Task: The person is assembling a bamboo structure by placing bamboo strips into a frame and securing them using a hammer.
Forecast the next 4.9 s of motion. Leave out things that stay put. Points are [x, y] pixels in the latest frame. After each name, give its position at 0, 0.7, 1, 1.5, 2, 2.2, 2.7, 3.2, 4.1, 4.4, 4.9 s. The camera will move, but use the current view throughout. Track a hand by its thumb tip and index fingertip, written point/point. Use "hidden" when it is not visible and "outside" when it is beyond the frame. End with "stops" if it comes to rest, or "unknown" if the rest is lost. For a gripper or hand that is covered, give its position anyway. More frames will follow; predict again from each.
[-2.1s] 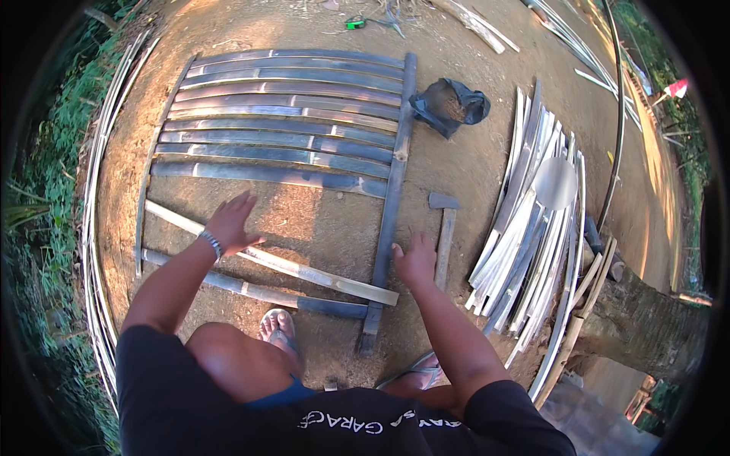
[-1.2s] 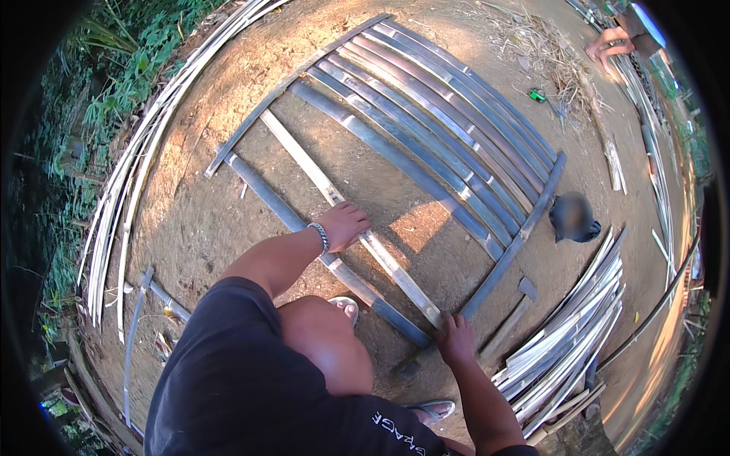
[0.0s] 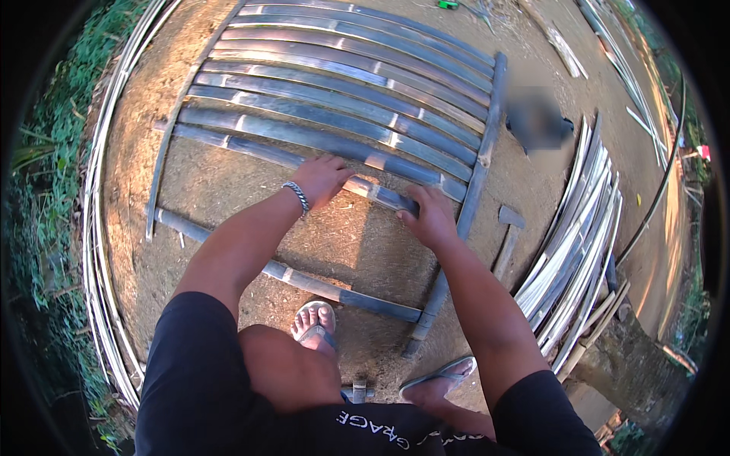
bamboo slat, dark with pale underside: [290, 160] [299, 161] [301, 160] [320, 163] [326, 165] [327, 165] [324, 165] [323, 164] [324, 164] [332, 165] [334, 167]
left hand: [340, 189]/[350, 171] [340, 187]/[346, 168] [345, 185]/[351, 168] [372, 190]/[377, 174] [372, 191]/[379, 174] [372, 191]/[378, 176] [370, 190]/[375, 173] [372, 190]/[376, 175] [372, 192]/[377, 177] [378, 197]/[385, 174] [454, 224]/[472, 182]
right hand: [403, 215]/[411, 189] [435, 263]/[463, 252] [437, 265]/[461, 251] [437, 266]/[460, 253] [434, 266]/[459, 252] [433, 268]/[461, 252] [448, 236]/[466, 229] [445, 230]/[467, 223] [446, 229]/[467, 223] [443, 230]/[467, 222] [437, 235]/[464, 219]

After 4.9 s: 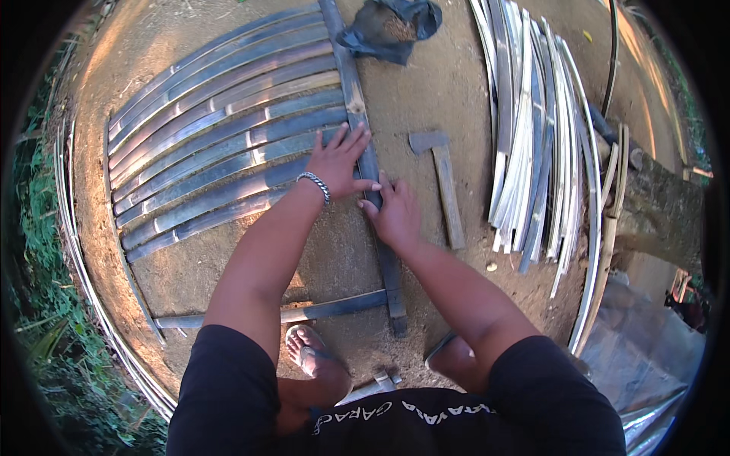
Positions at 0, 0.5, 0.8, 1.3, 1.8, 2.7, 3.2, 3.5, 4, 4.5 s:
small nail: hidden hidden hidden hidden hidden hidden [441, 71] [420, 211] [362, 232] [363, 228]
left hand: [373, 186]/[366, 132] [375, 194]/[366, 135] [377, 196]/[369, 136] [362, 200]/[366, 138] [365, 201]/[364, 142] unknown
right hand: [364, 207]/[383, 173] [453, 227]/[464, 195] [470, 267]/[483, 240] [441, 143]/[453, 128] [435, 75]/[440, 72] [416, 38]/[417, 30] [437, 69]/[439, 74] [417, 209]/[418, 213] [363, 235]/[367, 230] [364, 230]/[367, 227]

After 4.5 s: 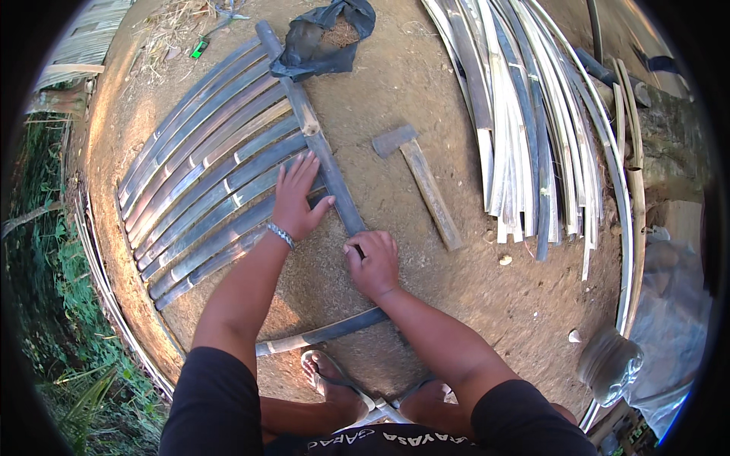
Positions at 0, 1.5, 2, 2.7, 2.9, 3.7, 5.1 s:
small nail: [348, 247] [347, 192] [360, 195] [343, 197] [355, 199] [348, 193] [335, 197]
left hand: [333, 199]/[316, 160] [345, 192]/[342, 193] [360, 196]/[357, 196] [342, 196]/[338, 198] [344, 196]/[341, 198] [344, 196]/[341, 197] [339, 201]/[335, 202]
right hand: [349, 249]/[351, 246] [356, 248]/[359, 230] [380, 285]/[374, 258] unknown

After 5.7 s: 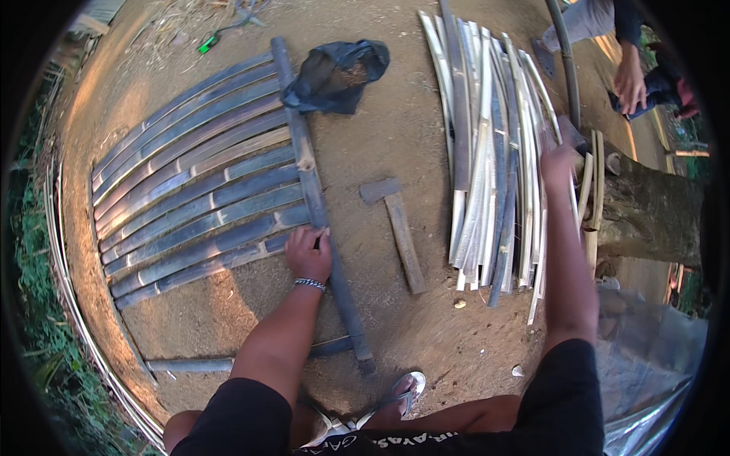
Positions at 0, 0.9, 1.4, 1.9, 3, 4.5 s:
hatchet-style hammer with wooden handle: [400, 230] [347, 249] [349, 249] [361, 257] [343, 254] [368, 260]
left hand: [317, 235]/[312, 235] [325, 233]/[320, 233] [324, 232]/[322, 233] [326, 231]/[322, 232] [325, 233]/[322, 236] [324, 259]/[311, 198]
right hand: [521, 132]/[546, 131] [370, 285]/[371, 258] [366, 287]/[370, 262] [369, 295]/[375, 271] [362, 291]/[366, 264] [363, 301]/[372, 277]

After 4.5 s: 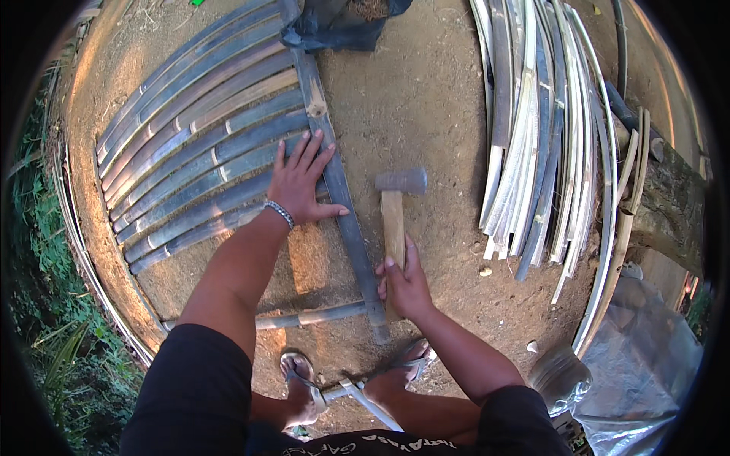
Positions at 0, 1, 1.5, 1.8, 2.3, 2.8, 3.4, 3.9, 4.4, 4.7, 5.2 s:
hatchet-style hammer with wooden handle: [394, 219] [377, 229] [370, 211] [392, 224] [364, 210] [389, 225] [369, 208] [398, 223] [365, 208] [420, 198] [435, 210]
right hand: [386, 262]/[398, 235] [372, 275]/[391, 243] [379, 261]/[391, 226] [381, 260]/[393, 232] [378, 256]/[385, 222] [384, 260]/[391, 232] [385, 254]/[388, 224] [387, 252]/[389, 222] [390, 251]/[387, 215] [427, 247]/[431, 213] [420, 243]/[442, 214]

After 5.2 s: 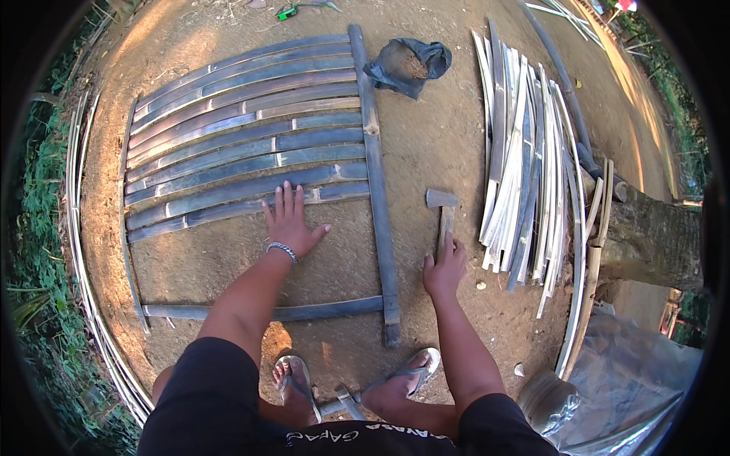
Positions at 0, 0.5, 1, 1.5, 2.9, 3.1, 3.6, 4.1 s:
black plastic bag of nails: [407, 65] [407, 65] [410, 68] [409, 113] [423, 160] stops
blue-grey bamboo strip: [530, 173] [530, 173] [530, 173] [530, 173] [530, 173] [530, 173] [531, 184] [550, 187]
left hand: [330, 227]/[297, 186] [341, 224]/[305, 194] [345, 233]/[307, 203] [344, 232]/[306, 201] [391, 300]/[396, 296] [390, 259]/[416, 260] [404, 296]/[399, 299] [390, 310]/[385, 312]
right hand: [429, 256]/[450, 231] [435, 146]/[443, 129] [422, 101]/[415, 87] [433, 176]/[427, 166] [461, 286]/[476, 263] [390, 349]/[387, 318] [504, 264]/[518, 258] [536, 266]/[549, 263]

